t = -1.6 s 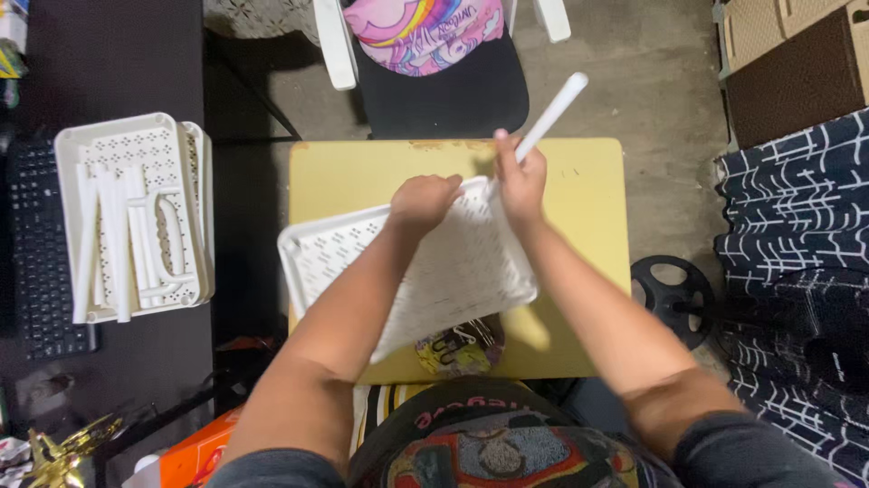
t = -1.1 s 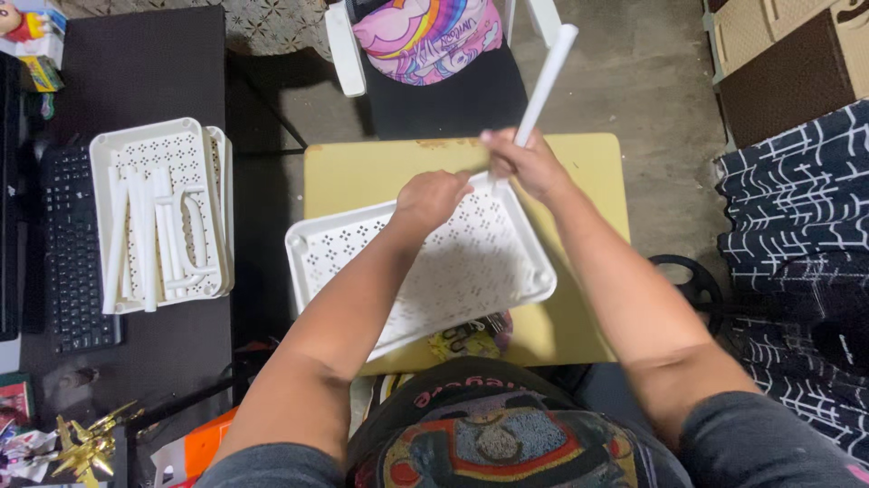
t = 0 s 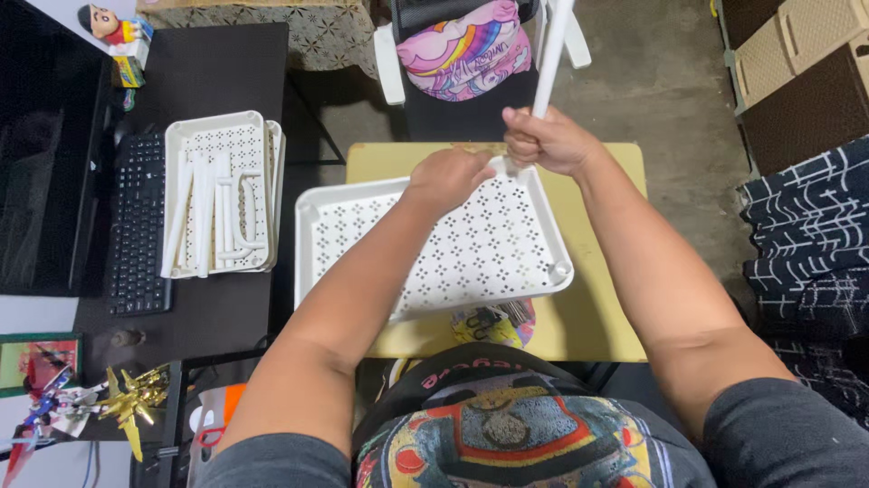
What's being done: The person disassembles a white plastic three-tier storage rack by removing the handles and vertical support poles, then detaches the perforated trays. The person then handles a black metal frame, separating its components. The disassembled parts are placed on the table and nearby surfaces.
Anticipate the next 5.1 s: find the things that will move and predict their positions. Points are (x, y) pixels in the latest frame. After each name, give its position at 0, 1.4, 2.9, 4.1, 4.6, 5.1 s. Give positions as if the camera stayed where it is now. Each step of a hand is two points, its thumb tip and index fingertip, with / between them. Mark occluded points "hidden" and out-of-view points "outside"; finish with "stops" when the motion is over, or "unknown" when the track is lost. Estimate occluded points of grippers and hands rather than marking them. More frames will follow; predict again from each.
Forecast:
white perforated tray: (434, 244) (451, 246) (507, 205) (534, 231) (526, 243) (504, 252)
white plastic pole: (549, 70) (487, 181) hidden hidden hidden hidden
black caster wheel: hidden hidden hidden hidden (375, 234) (369, 208)
black caster wheel: hidden hidden (408, 202) (424, 192) (429, 192) (429, 179)
black caster wheel: hidden hidden (591, 231) (619, 285) (618, 298) hidden
black caster wheel: hidden hidden (515, 245) (537, 292) (536, 316) (523, 330)
left hand: (488, 171)/(479, 163) (473, 184)/(473, 179) (399, 189)/(392, 188) (435, 190)/(418, 174) (440, 182)/(426, 174) (441, 182)/(425, 169)
right hand: (510, 102)/(529, 127) (485, 224)/(481, 224) (432, 160)/(436, 160) (451, 149)/(466, 164) (458, 147)/(470, 166) (465, 143)/(476, 168)

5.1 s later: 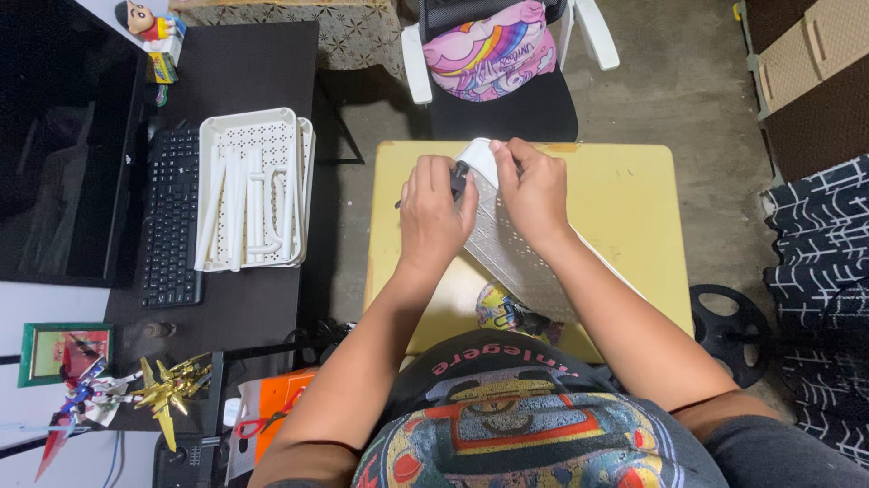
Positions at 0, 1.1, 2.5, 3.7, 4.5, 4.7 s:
white perforated tray: (532, 251) (534, 239) (504, 204) (486, 166) (484, 158) (489, 157)
black caster wheel: (399, 205) hidden (451, 165) (522, 194) (510, 190) (502, 196)
black caster wheel: (459, 178) (455, 177) (586, 154) (554, 111) stops
black caster wheel: (550, 329) hidden (444, 304) hidden (456, 267) (458, 263)
left hand: (471, 180)/(455, 167) (464, 170)/(453, 168) (447, 185)/(434, 145) (499, 188)/(487, 173) (474, 152)/(481, 166) (471, 153)/(485, 170)
right hand: (496, 142)/(506, 167) (494, 139)/(509, 166) (607, 117)/(575, 115) (511, 181)/(505, 192) (482, 187)/(484, 202) (480, 193)/(485, 208)

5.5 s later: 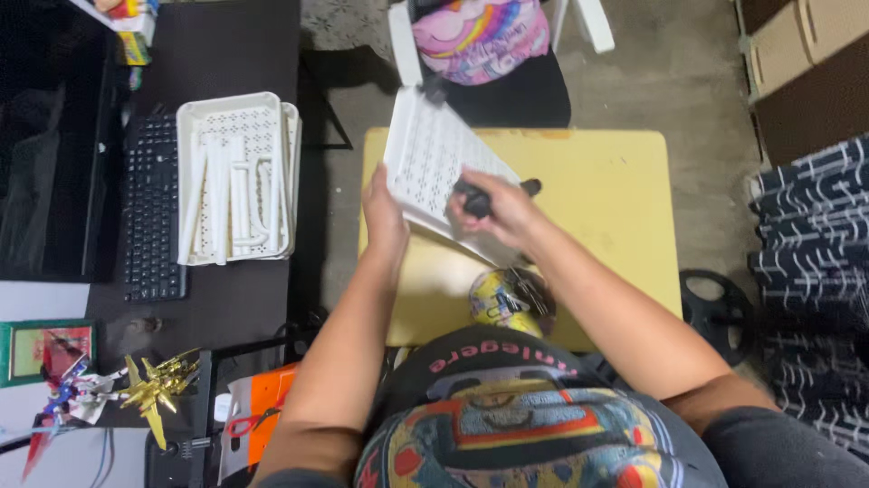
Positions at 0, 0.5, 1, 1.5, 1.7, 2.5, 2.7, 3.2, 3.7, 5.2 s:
white perforated tray: (445, 174) (454, 210) (407, 231) (428, 168) (439, 152) (430, 173) (428, 174) (425, 158) (469, 169) (429, 191)
black caster wheel: (474, 201) (301, 227) (237, 230) stops
black caster wheel: (434, 92) (368, 167) (307, 151) (428, 132) (443, 179) (446, 207) (445, 208) (441, 204) (450, 230) (259, 248)
black caster wheel: (531, 187) (533, 184) (477, 204) (486, 189) (490, 182) (513, 144) (507, 145) (491, 113) (563, 121) (488, 85)
left hand: (380, 169)/(399, 164) (364, 237)/(376, 224) (341, 232)/(361, 222) (404, 156)/(411, 175) (420, 150)/(422, 170) (433, 134)/(416, 173) (426, 138)/(413, 177) (411, 140)/(414, 182) (385, 130)/(401, 151) (329, 220)/(361, 203)
right hand: (464, 167)/(464, 199) (299, 224)/(301, 227) (322, 149)/(326, 147) (436, 136)/(449, 141) (445, 170)/(449, 173) (447, 182)/(451, 183) (444, 180)/(450, 187) (446, 172)/(445, 180) (457, 186)/(454, 203) (478, 93)/(499, 98)

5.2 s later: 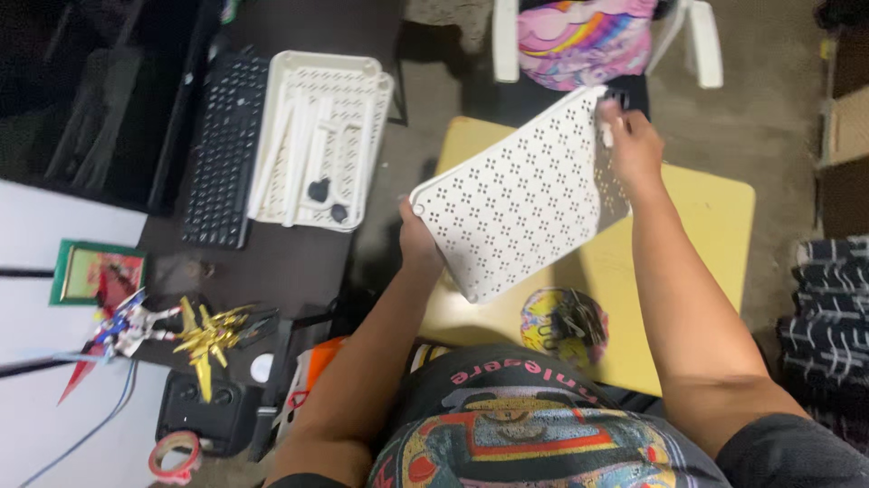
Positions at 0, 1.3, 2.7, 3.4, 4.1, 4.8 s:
white perforated tray: (519, 197) (669, 188) (618, 210) (626, 199) (534, 238) (484, 243)
black caster wheel: (615, 102) (673, 226) (661, 232) (677, 229) (458, 203) (301, 179)
black caster wheel: hidden (745, 158) (692, 158) (709, 141) (495, 131) (531, 133)
left hand: (407, 201)/(441, 191) (617, 133)/(588, 166) (627, 148)/(592, 182) (601, 127)/(584, 160) (409, 201)/(429, 189) (379, 207)/(403, 196)
right hand: (604, 108)/(620, 118) (631, 186)/(622, 192) (634, 183)/(630, 192) (641, 182)/(633, 195) (459, 176)/(442, 185) (450, 127)/(447, 120)

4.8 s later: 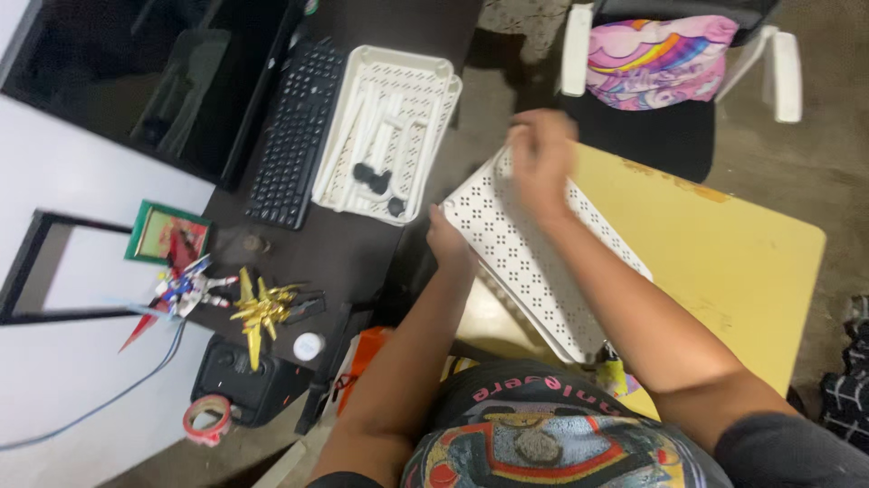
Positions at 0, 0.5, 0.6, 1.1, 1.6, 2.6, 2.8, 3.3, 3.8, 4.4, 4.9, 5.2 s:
white perforated tray: (543, 255) (624, 242) (621, 250) (650, 183) (644, 192) (357, 58) (350, 74) (386, 120) (375, 107) stops
black caster wheel: (597, 150) (640, 155) (611, 188) (695, 238) (685, 236) (393, 194) hidden hidden hidden hidden hidden hidden
left hand: (433, 207)/(456, 199) (542, 155)/(543, 178) (577, 153)/(568, 180) (664, 169)/(640, 190) (655, 166)/(644, 193) (450, 139)/(437, 118) (420, 162)/(418, 148) (408, 209)/(408, 198) (600, 244)/(609, 225) outside/(756, 477) outside outside
right hand: (521, 136)/(518, 128) (683, 146)/(667, 167) (675, 158)/(655, 181) (681, 228)/(689, 220) (683, 235)/(674, 242) (406, 181)/(396, 182) (431, 160)/(411, 172) (424, 186)/(425, 182) (615, 225)/(605, 215) (737, 467)/(734, 459) outside outside

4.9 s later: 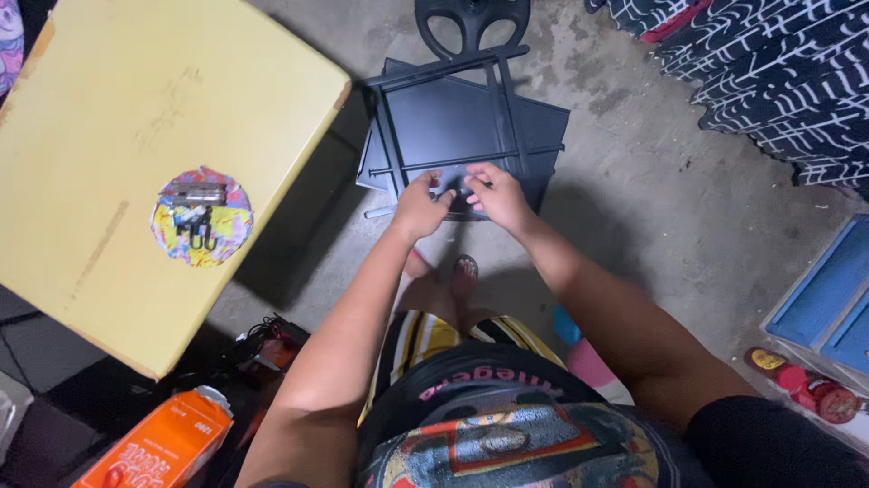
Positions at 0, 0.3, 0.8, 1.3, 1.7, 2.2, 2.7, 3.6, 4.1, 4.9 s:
black metal frame: (441, 133) (441, 133) (445, 131) (459, 129) (504, 150) (384, 137) outside outside outside outside
thin black metal rod: (467, 160) (467, 160) (454, 171) (467, 173) (517, 185) (436, 156) (288, 210) (175, 168) (160, 167) (163, 168)
left hand: (451, 195)/(436, 175) (459, 183)/(444, 173) (476, 161)/(469, 155) (527, 163)/(520, 162) (601, 213)/(561, 210) (540, 186)/(491, 199) outside/(2, 360) outside outside outside
right hand: (468, 182)/(467, 171) (497, 179)/(495, 174) (513, 152)/(522, 145) (521, 165)/(539, 169) (583, 156)/(594, 160) (518, 93)/(533, 97) (329, 162)/(361, 152) (215, 165)/(230, 153) (201, 154)/(196, 138) (135, 182)/(124, 175)

